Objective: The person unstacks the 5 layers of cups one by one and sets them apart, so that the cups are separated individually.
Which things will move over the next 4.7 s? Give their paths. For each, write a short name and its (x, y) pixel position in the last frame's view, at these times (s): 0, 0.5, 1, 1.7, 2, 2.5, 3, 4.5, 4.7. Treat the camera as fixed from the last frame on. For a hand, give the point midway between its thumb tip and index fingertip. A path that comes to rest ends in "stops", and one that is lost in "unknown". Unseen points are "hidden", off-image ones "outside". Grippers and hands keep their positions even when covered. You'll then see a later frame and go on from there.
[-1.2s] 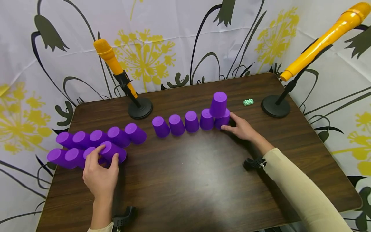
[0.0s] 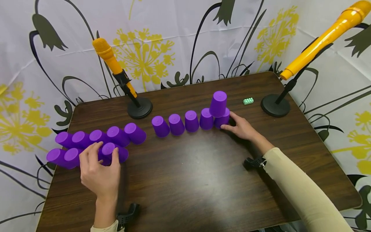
purple plastic cup: (219, 104) (219, 104) (219, 104) (209, 108) (172, 118) (133, 147) stops
left hand: (105, 144) (175, 125) (210, 103) (202, 106) (165, 118) (127, 144) (127, 146) (159, 125) (157, 126)

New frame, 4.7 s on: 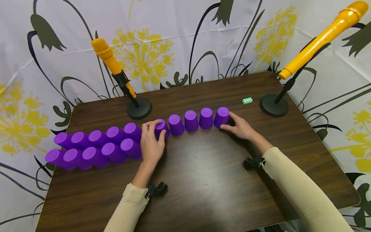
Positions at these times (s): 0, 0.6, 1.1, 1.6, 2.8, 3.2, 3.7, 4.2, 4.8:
purple plastic cup: (162, 129) (121, 158) (51, 184) (56, 179) (50, 178) stops
purple plastic cup: (176, 125) (176, 125) (176, 125) (176, 125) (176, 125) (177, 125) (154, 146) (73, 177) (76, 177)
left hand: (157, 126) (109, 153) (37, 177) (42, 173) (167, 127) (170, 123) (143, 143) (61, 171) (62, 173)

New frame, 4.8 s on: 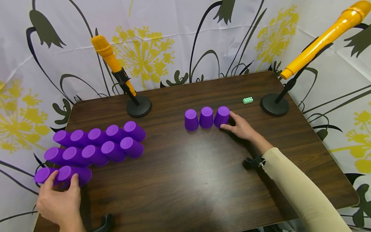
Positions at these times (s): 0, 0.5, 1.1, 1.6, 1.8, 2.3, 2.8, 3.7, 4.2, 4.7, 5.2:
purple plastic cup: (191, 120) (191, 120) (191, 120) (192, 120) (191, 119) (187, 123) (154, 153) (92, 173) stops
left hand: (61, 171) (67, 162) (173, 130) (185, 116) (185, 116) (180, 119) (145, 149) (82, 168) (82, 169) (77, 169) (127, 146)

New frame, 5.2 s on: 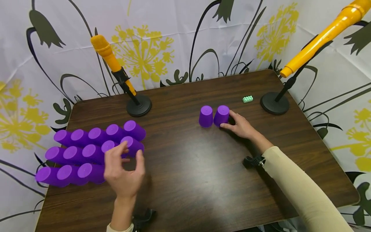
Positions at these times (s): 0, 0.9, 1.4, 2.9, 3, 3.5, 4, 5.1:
purple plastic cup: (206, 116) (206, 115) (206, 116) (148, 155) (140, 158) (116, 166) (113, 168) (113, 169)
purple plastic cup: (221, 115) (221, 115) (221, 115) (221, 115) (221, 115) (221, 115) (221, 116) (204, 124)
left hand: (127, 146) (197, 115) (199, 113) (139, 153) (132, 156) (109, 164) (104, 166) (103, 167)
right hand: (214, 118) (215, 117) (214, 117) (215, 118) (215, 118) (215, 118) (215, 118) (196, 126)

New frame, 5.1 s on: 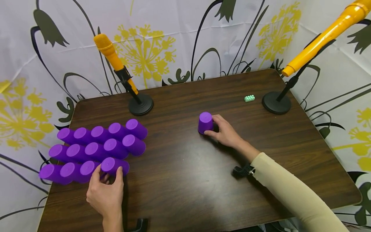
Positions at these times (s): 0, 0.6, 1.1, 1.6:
purple plastic cup: (206, 123) (152, 154) (138, 160) (137, 160)
right hand: (198, 125) (147, 154) (134, 161) (133, 161)

